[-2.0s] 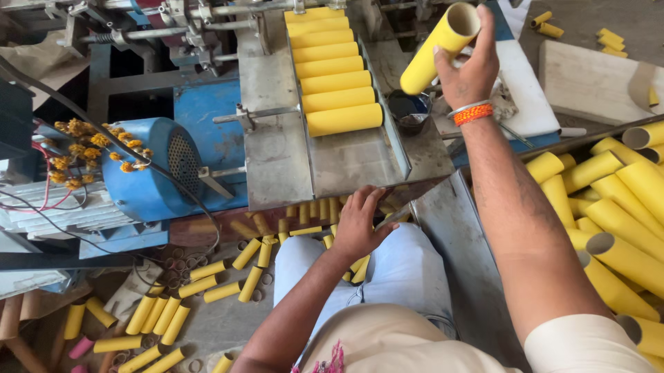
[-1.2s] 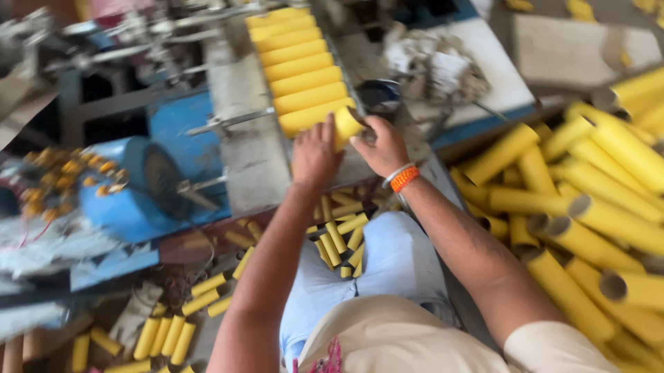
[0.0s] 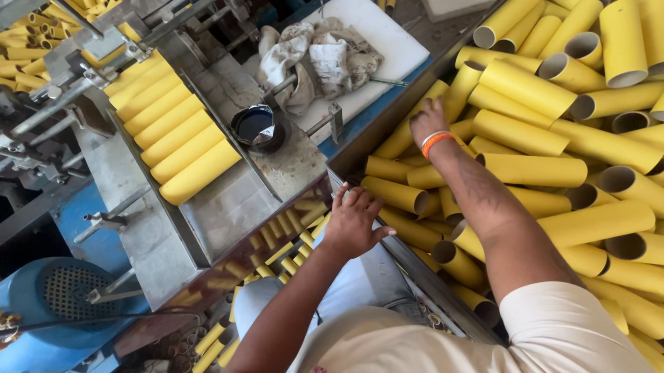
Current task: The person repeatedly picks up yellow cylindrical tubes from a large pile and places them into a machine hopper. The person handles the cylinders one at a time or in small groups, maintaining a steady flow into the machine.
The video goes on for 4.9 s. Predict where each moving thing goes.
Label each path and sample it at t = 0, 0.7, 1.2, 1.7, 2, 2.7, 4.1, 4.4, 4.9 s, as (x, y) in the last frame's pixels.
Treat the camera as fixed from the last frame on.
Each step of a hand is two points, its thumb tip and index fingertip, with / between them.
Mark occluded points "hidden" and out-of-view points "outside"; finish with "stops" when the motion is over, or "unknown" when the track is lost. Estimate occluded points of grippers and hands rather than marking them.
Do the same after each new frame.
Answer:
pair of yellow cardboard tubes: hidden (400, 147) (253, 169) (205, 189) (180, 154) stops
pair of yellow cardboard tubes: hidden hidden hidden hidden hidden hidden (223, 185) (189, 159) (189, 159)
left hand: (393, 231)/(378, 199) (389, 232)/(380, 196) (295, 195)/(256, 161) (243, 208)/(214, 177) (376, 198)/(367, 171) (378, 194)/(376, 185) (237, 216)/(211, 183) (307, 192)/(292, 162) (350, 217)/(339, 184)
right hand: (417, 126)/(419, 123) (401, 129)/(389, 120) (285, 126)/(279, 108) (351, 132)/(353, 120) (395, 178)/(394, 158) (369, 170)/(368, 168) (381, 130)/(380, 118) (387, 167)/(387, 151) (373, 192)/(374, 180)

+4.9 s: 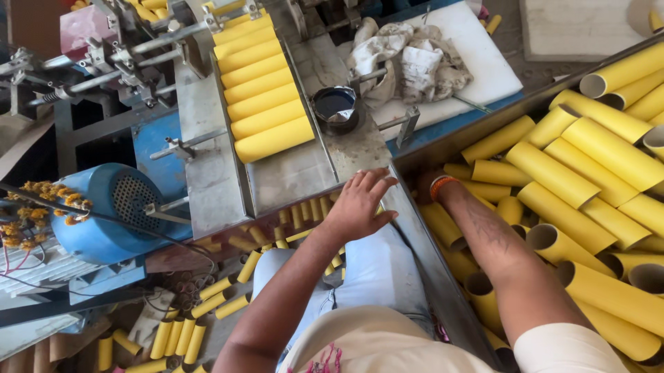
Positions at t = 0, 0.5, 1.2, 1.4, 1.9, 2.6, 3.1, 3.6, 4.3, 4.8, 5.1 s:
pair of yellow cardboard tubes: hidden hidden hidden (453, 228) (324, 123) (272, 142) (268, 106) stops
pair of yellow cardboard tubes: hidden hidden hidden hidden hidden hidden (502, 157) (506, 164) (290, 157) (281, 148) (279, 131)
left hand: (395, 214)/(394, 180) (384, 219)/(381, 186) (371, 223)/(366, 190) (370, 222)/(365, 188) (329, 169)/(303, 123) (312, 160)/(303, 124) (446, 220)/(440, 198) (437, 215)/(441, 187) (306, 186)/(289, 152) (303, 173)/(286, 133) (434, 218)/(436, 180)
right hand: (414, 200)/(418, 189) (462, 195)/(446, 186) (460, 207)/(448, 204) (463, 219)/(463, 218) (350, 98)/(345, 78) (517, 143)/(527, 133) (530, 155)/(559, 139) (543, 157)/(560, 141) (324, 135)/(322, 122) (433, 186)/(439, 169) (510, 182)/(509, 164)

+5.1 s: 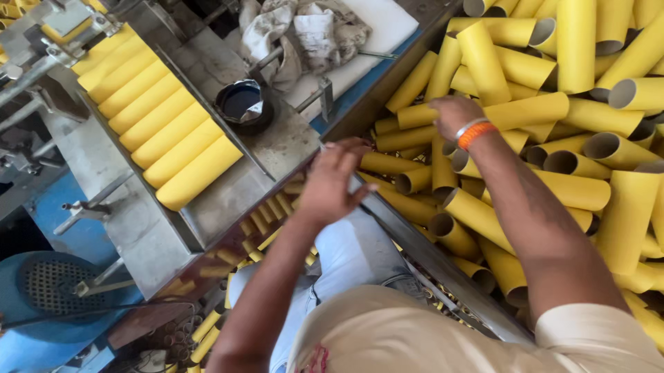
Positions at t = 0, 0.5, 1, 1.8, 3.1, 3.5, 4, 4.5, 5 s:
pair of yellow cardboard tubes: hidden hidden (393, 105) (197, 179) (151, 145) stops
pair of yellow cardboard tubes: hidden hidden hidden hidden (405, 97) (269, 134) (203, 182) (175, 175) (175, 175)
left hand: (373, 187)/(362, 150) (393, 187)/(383, 168) (353, 184)/(329, 143) (230, 204)/(193, 171) (380, 149)/(367, 117) (308, 178)/(268, 138) (239, 202)/(199, 168) (357, 179)/(335, 134) (392, 193)/(382, 163)
right hand: (436, 122)/(430, 104) (450, 141)/(445, 141) (435, 75)/(423, 72) (325, 117)/(319, 103) (429, 71)/(421, 65) (320, 93)/(319, 67) (216, 194)/(199, 186) outside (459, 151)/(461, 118)

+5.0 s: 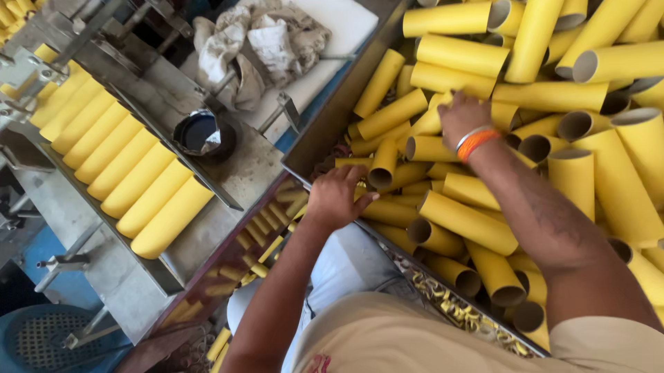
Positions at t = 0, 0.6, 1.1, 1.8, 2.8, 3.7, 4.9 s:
yellow cardboard tube: (431, 120) (409, 114) (238, 198) (175, 216) (132, 181) stops
yellow cardboard tube: hidden (439, 150) (339, 247) (246, 188) (150, 198) stops
pair of yellow cardboard tubes: hidden hidden hidden hidden hidden (396, 166) (309, 149)
left hand: (377, 195)/(363, 166) (376, 195)/(366, 169) (273, 203)/(227, 160) (208, 206)/(176, 189) (322, 206)/(316, 178) (380, 171)/(384, 168) (277, 171)/(280, 155)
right hand: (444, 141)/(442, 107) (411, 122)/(416, 99) (302, 227)/(267, 196) (254, 177)/(247, 141) (407, 197)/(400, 173) (430, 188)/(427, 183) (464, 143)/(463, 128)

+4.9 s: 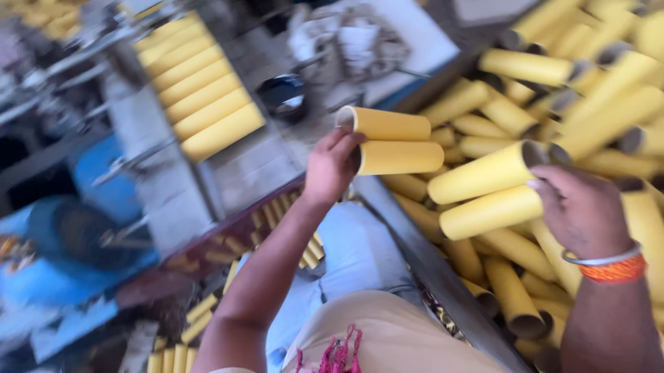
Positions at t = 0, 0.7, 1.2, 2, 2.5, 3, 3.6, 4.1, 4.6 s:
pair of yellow cardboard tubes: (392, 141) (243, 163) (236, 148) (174, 145) stops
pair of yellow cardboard tubes: (491, 192) (335, 196) (319, 186) (297, 175) (246, 167) (236, 160) (148, 116) stops
pair of yellow cardboard tubes: hidden hidden hidden hidden hidden hidden hidden (426, 148) (446, 159)
pair of yellow cardboard tubes: hidden hidden hidden hidden hidden hidden (439, 141) (490, 159) (492, 167)
left hand: (350, 153)/(361, 139) (209, 185)/(211, 171) (204, 183)/(198, 166) (281, 261)/(285, 245) outside outside (384, 190)/(386, 178) (401, 152)/(408, 145) (425, 169)/(426, 169)
right hand: (531, 184)/(535, 170) (453, 157)/(459, 147) (436, 149)/(444, 143) (415, 136)/(417, 129) (347, 116)/(346, 104) (303, 127)/(301, 121) (417, 162)/(410, 153) (535, 148)/(534, 141) (533, 180)/(537, 173)

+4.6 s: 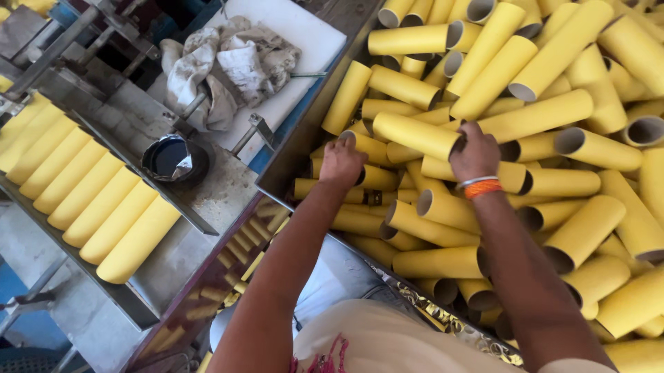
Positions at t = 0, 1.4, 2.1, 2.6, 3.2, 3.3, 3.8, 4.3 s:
pair of yellow cardboard tubes: (368, 155) (118, 278) (114, 264) (85, 249) stops
pair of yellow cardboard tubes: (418, 138) (330, 165) (314, 185) (252, 220) (167, 268) (166, 267) (157, 256) (124, 251)
left hand: (359, 160)/(360, 160) (103, 302)/(95, 291) (113, 295)/(95, 284) (148, 314)/(133, 312) (183, 299)/(140, 276) (182, 302)/(140, 279) (189, 287)/(148, 264) (275, 247)/(256, 222)
right hand: (458, 137)/(459, 130) (375, 140)/(380, 133) (358, 158)/(366, 152) (293, 185)/(297, 175) (201, 227)/(190, 224) (206, 225)/(194, 220) (227, 240)/(223, 214) (361, 183)/(357, 162)

